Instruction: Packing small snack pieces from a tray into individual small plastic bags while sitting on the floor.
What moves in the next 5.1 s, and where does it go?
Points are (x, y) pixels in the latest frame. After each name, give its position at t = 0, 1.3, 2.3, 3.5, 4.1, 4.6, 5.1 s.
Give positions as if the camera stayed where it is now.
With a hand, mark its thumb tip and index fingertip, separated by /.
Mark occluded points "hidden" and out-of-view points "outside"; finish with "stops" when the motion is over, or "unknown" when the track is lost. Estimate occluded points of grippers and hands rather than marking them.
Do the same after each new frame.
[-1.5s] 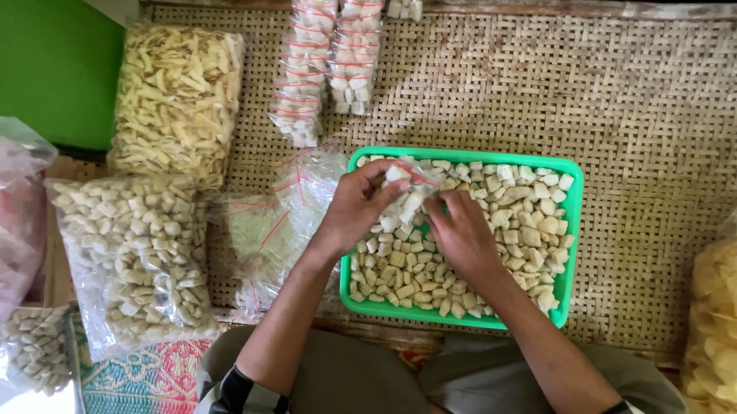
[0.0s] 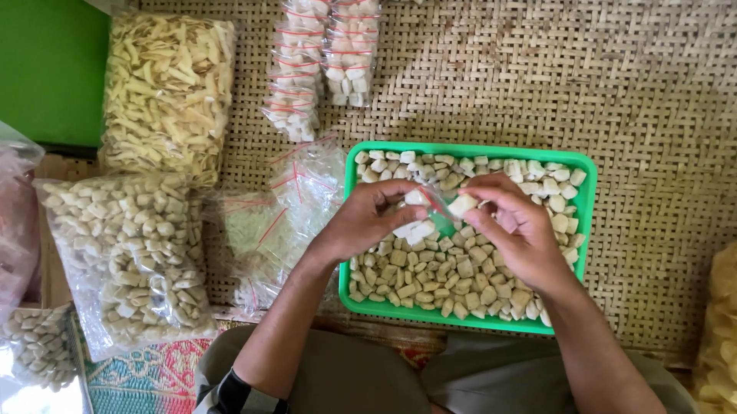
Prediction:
small zip bag filled with snacks: (421, 216) (428, 231) (433, 234) (435, 233) (438, 229) (354, 118) (324, 91)
pale square snack piece: (462, 206) (448, 229) hidden hidden hidden hidden hidden
left hand: (422, 214)/(431, 196) (432, 223)/(436, 218) (437, 219)/(441, 213) (437, 221)/(442, 215) (439, 218)/(449, 217) (216, 159)/(216, 104) outside
right hand: (465, 213)/(455, 190) (459, 241)/(448, 215) (460, 237)/(443, 215) (466, 224)/(457, 213) (456, 220)/(446, 201) (377, 105)/(373, 101) (328, 80)/(330, 73)

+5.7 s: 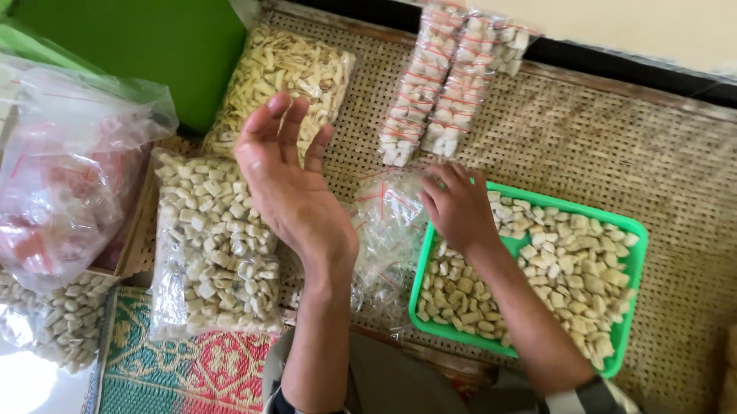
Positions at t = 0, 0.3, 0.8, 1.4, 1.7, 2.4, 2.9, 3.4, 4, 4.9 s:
small empty clear zip bag: hidden hidden hidden (396, 245) (432, 255) (515, 271) (536, 256) (548, 267) (544, 263) (544, 262)
left hand: (260, 145)/(275, 110) (372, 165)/(365, 142) (360, 242)/(349, 223) (400, 241)/(392, 230) (436, 287)/(440, 278) (407, 263)/(408, 228) (564, 300)/(560, 274) (540, 277)/(539, 273) (538, 287)/(527, 276) (540, 278)/(549, 278)
right hand: (419, 194)/(421, 179) (471, 285)/(473, 272) (484, 299)/(487, 290) (433, 273)/(431, 253) (446, 246)/(435, 238) (561, 268)/(529, 262) (568, 274)/(534, 265) (553, 290)/(565, 275) (561, 285)/(555, 286) (544, 294)/(539, 292)

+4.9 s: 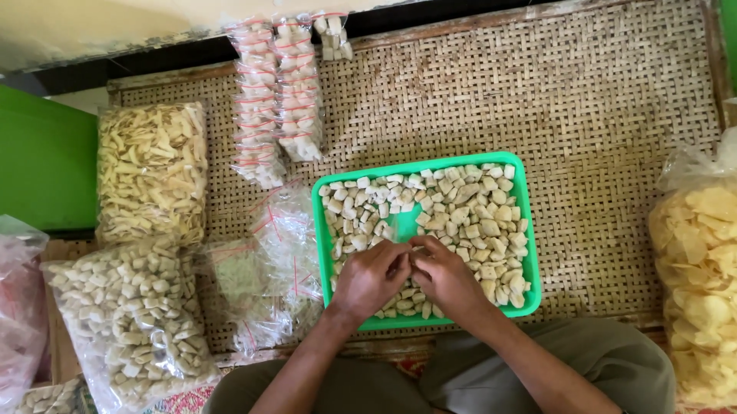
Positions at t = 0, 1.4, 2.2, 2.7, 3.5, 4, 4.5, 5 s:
small empty clear zip bag: (404, 236) (411, 252) (400, 262) (389, 254) (400, 255) (398, 239) (408, 242) (367, 204)
left hand: (405, 253)/(410, 250) (383, 235)/(397, 233) (414, 272)/(406, 242) (409, 256)/(387, 234) (409, 263)/(393, 243) (372, 225)/(357, 197) (395, 251)/(400, 235) (343, 218)/(350, 210)
right hand: (414, 267)/(410, 266) (427, 263)/(401, 261) (420, 267)/(403, 253) (480, 237)/(486, 232) (397, 270)/(397, 261) (433, 253)/(417, 239) (432, 254)/(412, 248) (429, 278)/(420, 268)

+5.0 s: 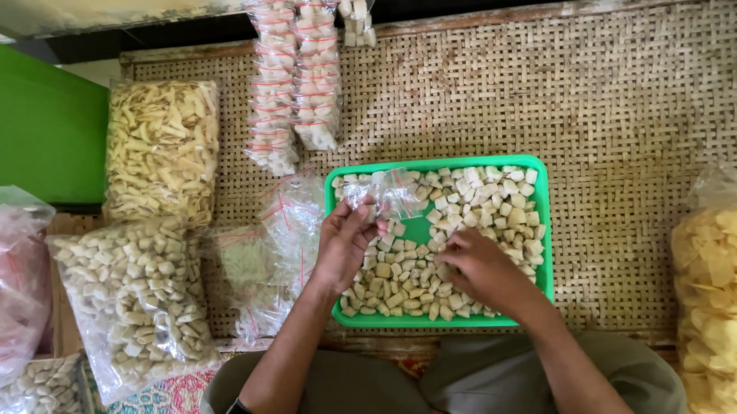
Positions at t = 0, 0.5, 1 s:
small empty clear zip bag: (388, 194) (390, 196) (415, 217)
left hand: (362, 208)/(370, 200) (366, 212)/(373, 202) (395, 229)/(398, 221)
right hand: (446, 275)/(437, 263) (442, 274)/(441, 269) (478, 225)/(482, 208)

